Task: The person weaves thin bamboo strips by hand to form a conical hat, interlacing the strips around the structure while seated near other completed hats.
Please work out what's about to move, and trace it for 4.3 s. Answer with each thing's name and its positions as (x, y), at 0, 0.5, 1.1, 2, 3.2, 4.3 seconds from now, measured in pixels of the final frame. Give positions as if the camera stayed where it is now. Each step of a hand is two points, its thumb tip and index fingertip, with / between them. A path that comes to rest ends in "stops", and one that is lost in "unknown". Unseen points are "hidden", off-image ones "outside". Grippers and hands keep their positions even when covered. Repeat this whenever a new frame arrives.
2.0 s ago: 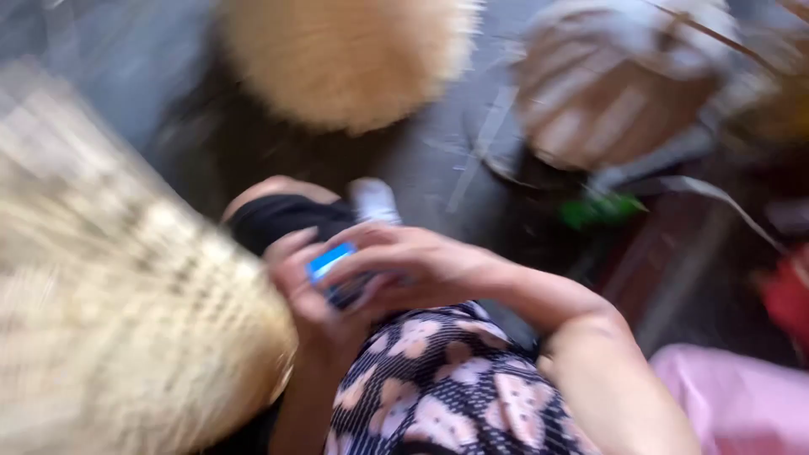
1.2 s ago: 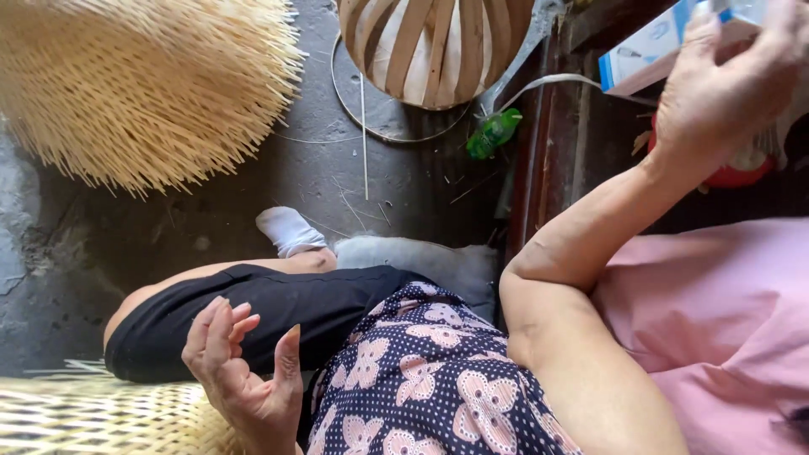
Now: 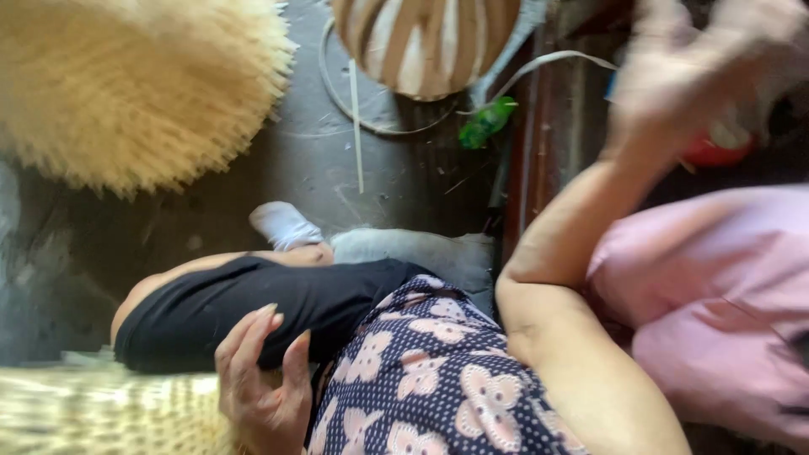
small blue and white box: (628, 78) (618, 108) hidden hidden hidden hidden
partly woven bamboo hat with long loose strips: (101, 412) (101, 412) (101, 412) outside outside outside
left hand: (304, 342)/(268, 323) (321, 362)/(294, 343) (381, 377)/(369, 355) outside outside (353, 403)/(332, 406)
right hand: (603, 32)/outside (429, 127)/(431, 99) (426, 156)/(418, 141) outside/(31, 355) outside outside

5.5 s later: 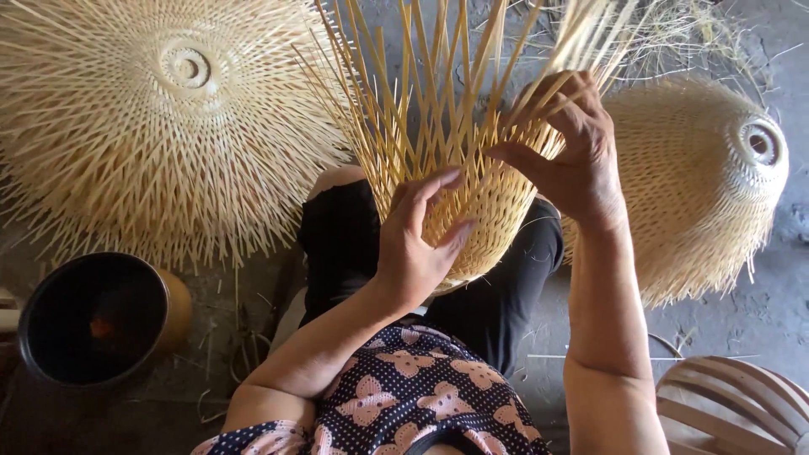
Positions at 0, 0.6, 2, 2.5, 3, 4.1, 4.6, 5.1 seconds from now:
left hand: (477, 224)/(453, 172) (473, 190)/(468, 146) (444, 192)/(438, 164) (445, 165)/(437, 133) (448, 151)/(431, 84) (440, 160)/(425, 89) (450, 168)/(439, 155) (450, 181)/(449, 178)
right hand: (483, 151)/(514, 123) (482, 162)/(513, 123) (479, 149)/(502, 123) (478, 155)/(504, 121) (477, 159)/(490, 120) (459, 182)/(464, 152) (468, 179)/(472, 148) (463, 164)/(476, 141)

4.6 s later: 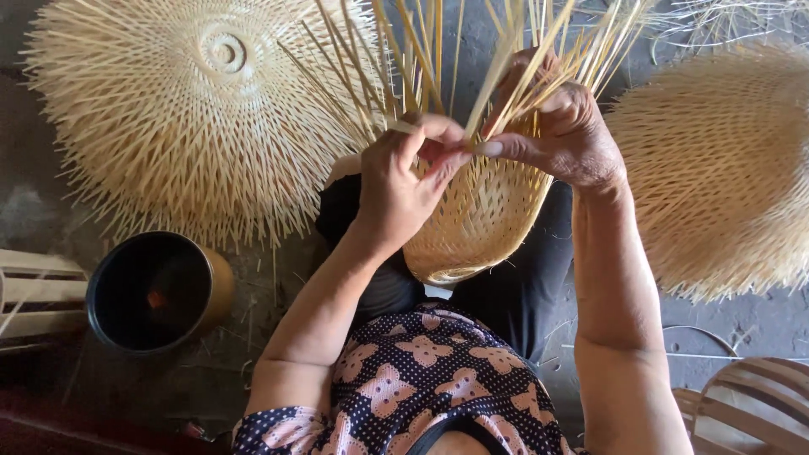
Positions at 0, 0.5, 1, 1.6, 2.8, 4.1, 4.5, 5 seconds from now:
partly woven bamboo hat with long loose strips: (475, 187) (479, 187) (477, 186) (476, 188) (460, 176) (473, 184) (469, 189) (479, 184)
left hand: (469, 149)/(457, 135) (468, 162)/(467, 159) (463, 136)/(462, 116) (480, 129)/(464, 117) (481, 227)/(451, 160) (466, 148)/(454, 144) (463, 145)/(455, 117) (456, 147)/(449, 138)
right hand: (488, 160)/(492, 127) (483, 144)/(497, 119) (480, 152)/(497, 124) (492, 122)/(508, 104) (494, 113)/(496, 82) (480, 129)/(486, 87) (471, 119)/(482, 105) (571, 117)/(594, 108)

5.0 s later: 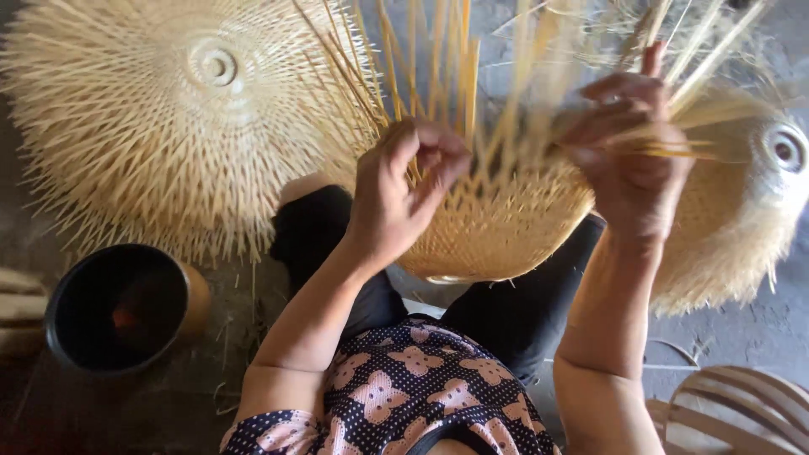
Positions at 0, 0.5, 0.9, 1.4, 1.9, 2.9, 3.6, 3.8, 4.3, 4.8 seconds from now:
partly woven bamboo hat with long loose strips: (480, 196) (504, 190) (498, 180) (504, 178) (501, 181) (503, 185) (499, 184) (501, 185) (496, 185) (489, 183)
left hand: (459, 161)/(453, 152) (485, 174)/(481, 141) (507, 200)/(511, 180) (503, 200)/(504, 161) (511, 207)/(506, 169) (500, 152)/(502, 125) (500, 152)/(498, 140) (511, 161)/(506, 156) (476, 140)/(486, 105) (456, 146)/(452, 113)
right hand: (565, 137)/(585, 130) (555, 138)/(563, 134) (550, 130)/(555, 127) (537, 142)/(559, 116) (527, 163)/(537, 145) (522, 150)/(544, 123) (532, 132)/(552, 106) (527, 137)/(546, 87) (519, 116)/(526, 112) (518, 128)/(521, 118)

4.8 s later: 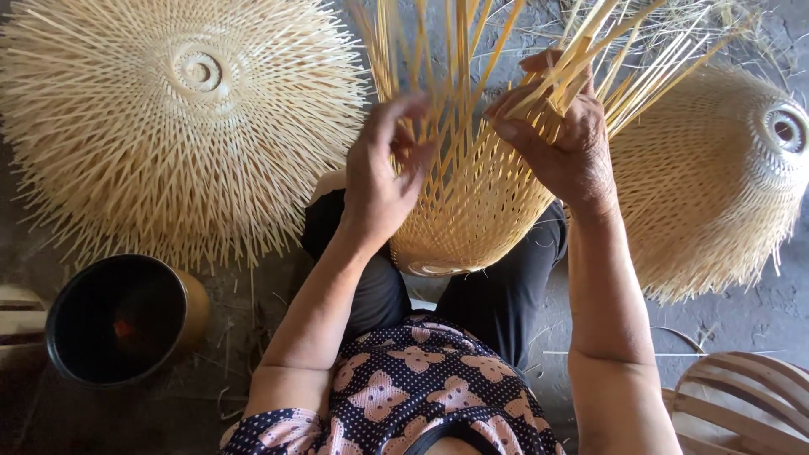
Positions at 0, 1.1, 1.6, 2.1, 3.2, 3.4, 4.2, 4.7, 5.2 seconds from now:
partly woven bamboo hat with long loose strips: (470, 179) (472, 179) (469, 178) (466, 179) (486, 183) (491, 184) (486, 178) (491, 183) (496, 184)
left hand: (436, 144)/(428, 111) (474, 204)/(456, 168) (475, 202)/(455, 172) (469, 198)/(456, 170) (504, 135)/(505, 110) (506, 132)/(508, 137) (520, 144)/(522, 143) (522, 158)/(539, 98) (523, 151)/(531, 130)
right hand: (496, 122)/(498, 112) (498, 127)/(528, 83) (484, 133)/(491, 109) (490, 122)/(507, 90) (515, 143)/(532, 127) (521, 116)/(535, 94) (545, 123)/(556, 114) (536, 147)/(553, 140) (549, 149)/(560, 148)

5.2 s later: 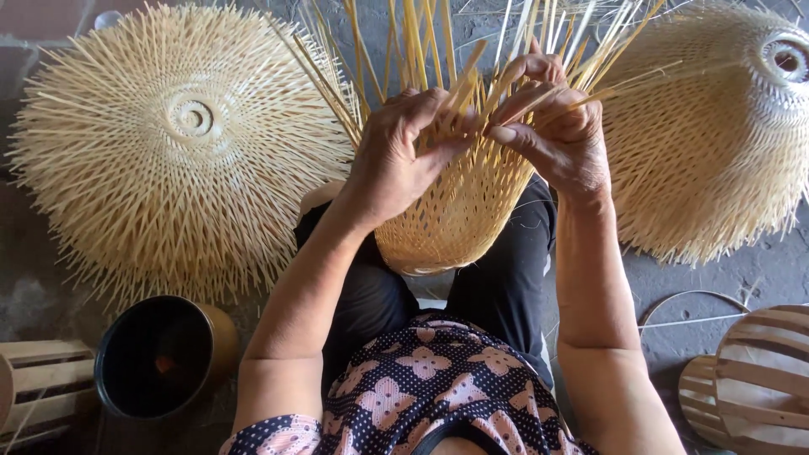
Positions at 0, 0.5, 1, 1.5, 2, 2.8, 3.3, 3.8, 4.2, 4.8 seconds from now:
left hand: (473, 141)/(472, 119) (473, 121)/(472, 107) (475, 120)/(490, 95) (473, 119)/(492, 98) (475, 118)/(490, 98) (493, 135)/(495, 127) (496, 143)/(500, 101) (496, 133)/(504, 108) (502, 147)/(506, 140) (498, 150)/(514, 90)
right hand: (495, 134)/(506, 131) (495, 128)/(501, 114) (504, 102)/(505, 108) (494, 112)/(502, 116) (493, 119)/(509, 118) (514, 125)/(519, 117) (504, 134)/(515, 131) (510, 129)/(523, 123) (521, 140)/(526, 123) (520, 151)/(539, 148)

